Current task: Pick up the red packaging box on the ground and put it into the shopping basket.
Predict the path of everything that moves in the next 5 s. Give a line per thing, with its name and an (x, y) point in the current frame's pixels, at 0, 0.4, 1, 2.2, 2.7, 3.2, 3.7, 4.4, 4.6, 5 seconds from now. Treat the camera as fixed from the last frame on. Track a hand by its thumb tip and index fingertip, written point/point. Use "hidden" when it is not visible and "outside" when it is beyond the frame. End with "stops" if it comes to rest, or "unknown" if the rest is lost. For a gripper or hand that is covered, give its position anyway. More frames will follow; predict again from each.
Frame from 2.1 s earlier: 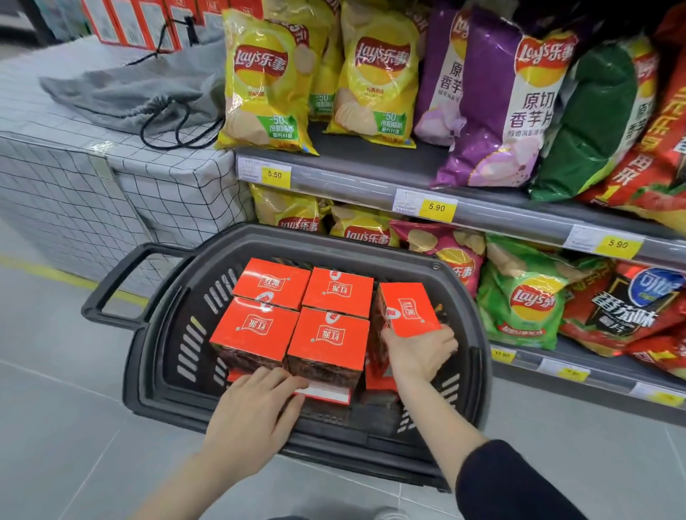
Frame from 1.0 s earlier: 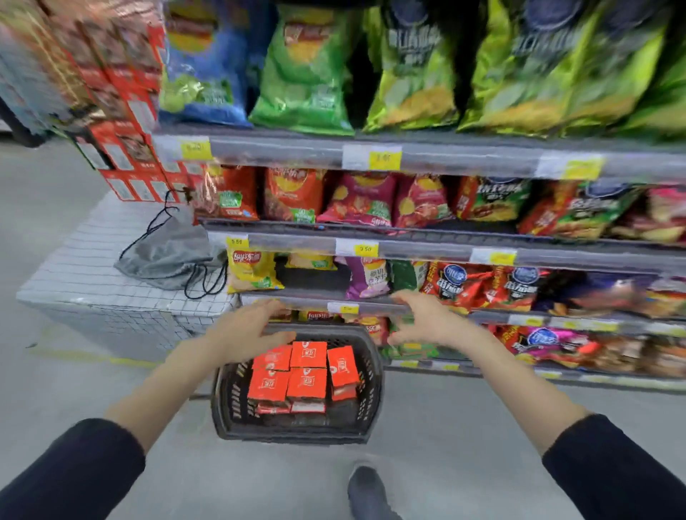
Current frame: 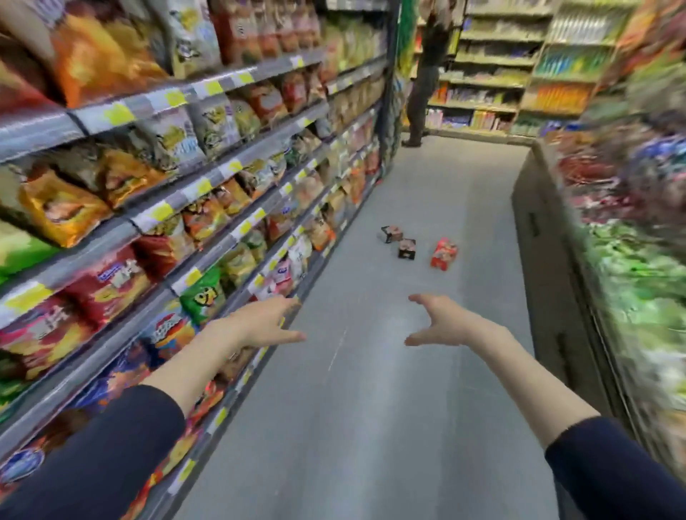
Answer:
left hand: (309, 332)/(301, 298) (365, 231)/(362, 214) (403, 173)/(405, 167) (444, 176)/(447, 176) (440, 244)/(447, 240) (431, 262)/(440, 256) (448, 244)/(450, 247) (452, 241)/(467, 244) (457, 242)/(462, 246) (435, 236)/(445, 232)
right hand: (403, 338)/(410, 293) (425, 248)/(436, 225) (438, 183)/(451, 176) (467, 179)/(475, 181) (454, 243)/(457, 243) (446, 253)/(451, 253) (446, 254)/(454, 249) (451, 253)/(457, 250) stops

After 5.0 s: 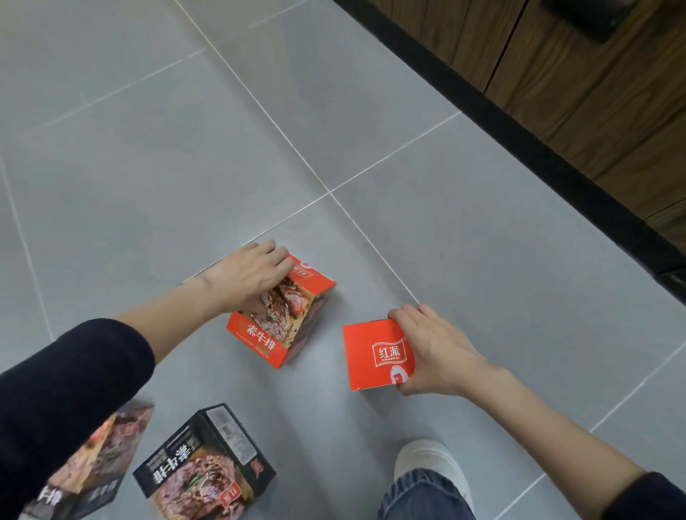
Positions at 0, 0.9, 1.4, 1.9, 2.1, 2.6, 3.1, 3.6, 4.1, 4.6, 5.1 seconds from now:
red packaging box: (282, 311) (248, 337) hidden hidden hidden hidden hidden hidden hidden hidden hidden
left hand: (251, 324)/(270, 272) (241, 357)/(244, 283) unknown
right hand: (393, 379)/(387, 322) (386, 363)/(387, 305) unknown

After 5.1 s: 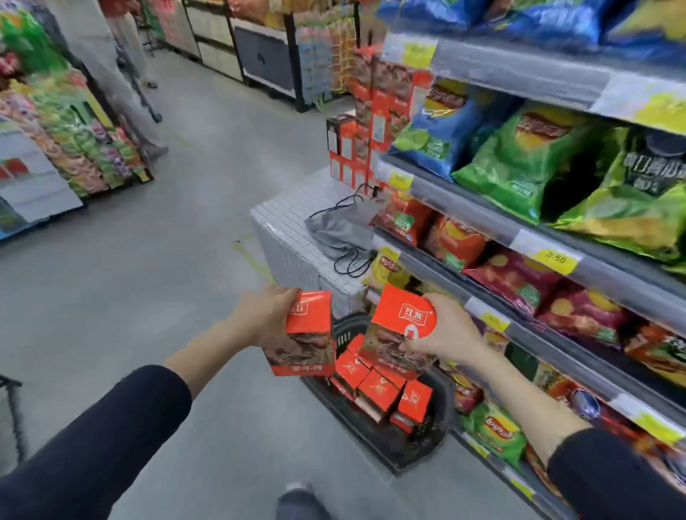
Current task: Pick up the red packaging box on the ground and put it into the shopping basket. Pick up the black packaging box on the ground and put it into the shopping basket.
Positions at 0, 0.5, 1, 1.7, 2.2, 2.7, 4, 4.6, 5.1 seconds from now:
red packaging box: (401, 331) (402, 334) (399, 354) (398, 357) (397, 358) (397, 358) hidden hidden hidden
red packaging box: (300, 335) (343, 297) (365, 327) (370, 340) (365, 336) (365, 336) hidden hidden hidden
left hand: (303, 350)/(298, 295) (342, 310)/(354, 273) (354, 342)/(364, 316) (357, 352)/(379, 323) (364, 315)/(387, 289) (406, 350)/(457, 329) unknown
right hand: (397, 348)/(413, 313) (392, 341)/(422, 315) (391, 363)/(413, 342) (390, 368)/(413, 339) (404, 345)/(431, 322) (464, 439)/(532, 420) unknown

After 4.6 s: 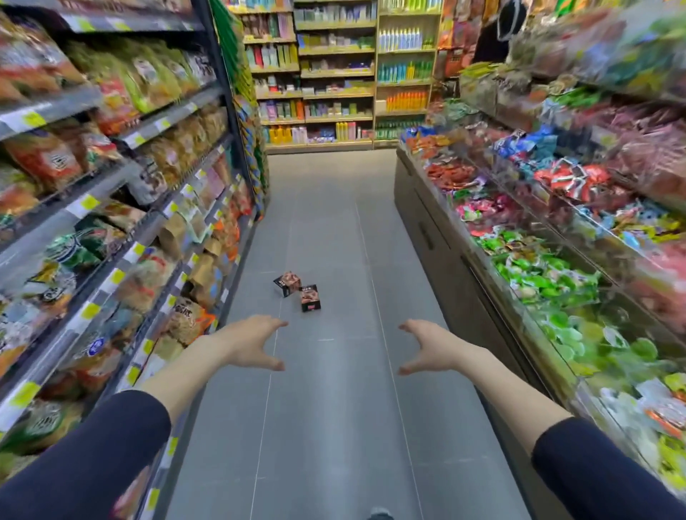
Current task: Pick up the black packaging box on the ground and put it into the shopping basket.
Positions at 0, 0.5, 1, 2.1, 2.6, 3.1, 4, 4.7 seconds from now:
black packaging box: (287, 283) (287, 283) (287, 283) (287, 283) (287, 283) (287, 283) (281, 291) (286, 308)
left hand: (287, 365)/(286, 316) (278, 256)/(272, 235) (275, 212)/(272, 198) (302, 289)/(302, 280) (309, 299)/(307, 286) (308, 278)/(310, 277) (287, 285)/(287, 278) (289, 298)/(281, 296)
right hand: (396, 372)/(400, 323) (350, 248)/(352, 228) (321, 207)/(324, 197) (314, 279)/(314, 273) (316, 295)/(314, 285) (314, 286)/(313, 277) stops

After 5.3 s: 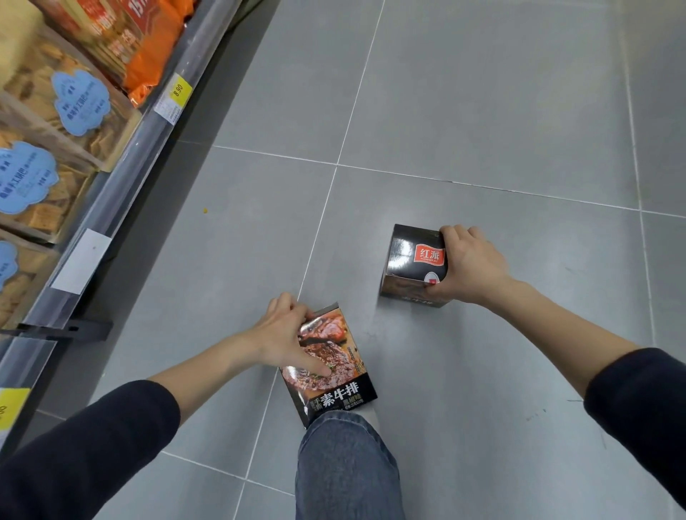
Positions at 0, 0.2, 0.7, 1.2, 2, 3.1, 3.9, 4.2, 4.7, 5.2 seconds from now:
black packaging box: (327, 365) (325, 363) (300, 341) hidden hidden hidden hidden hidden hidden hidden
left hand: (333, 374)/(312, 320) (327, 362)/(311, 323) (309, 334)/(297, 310) unknown

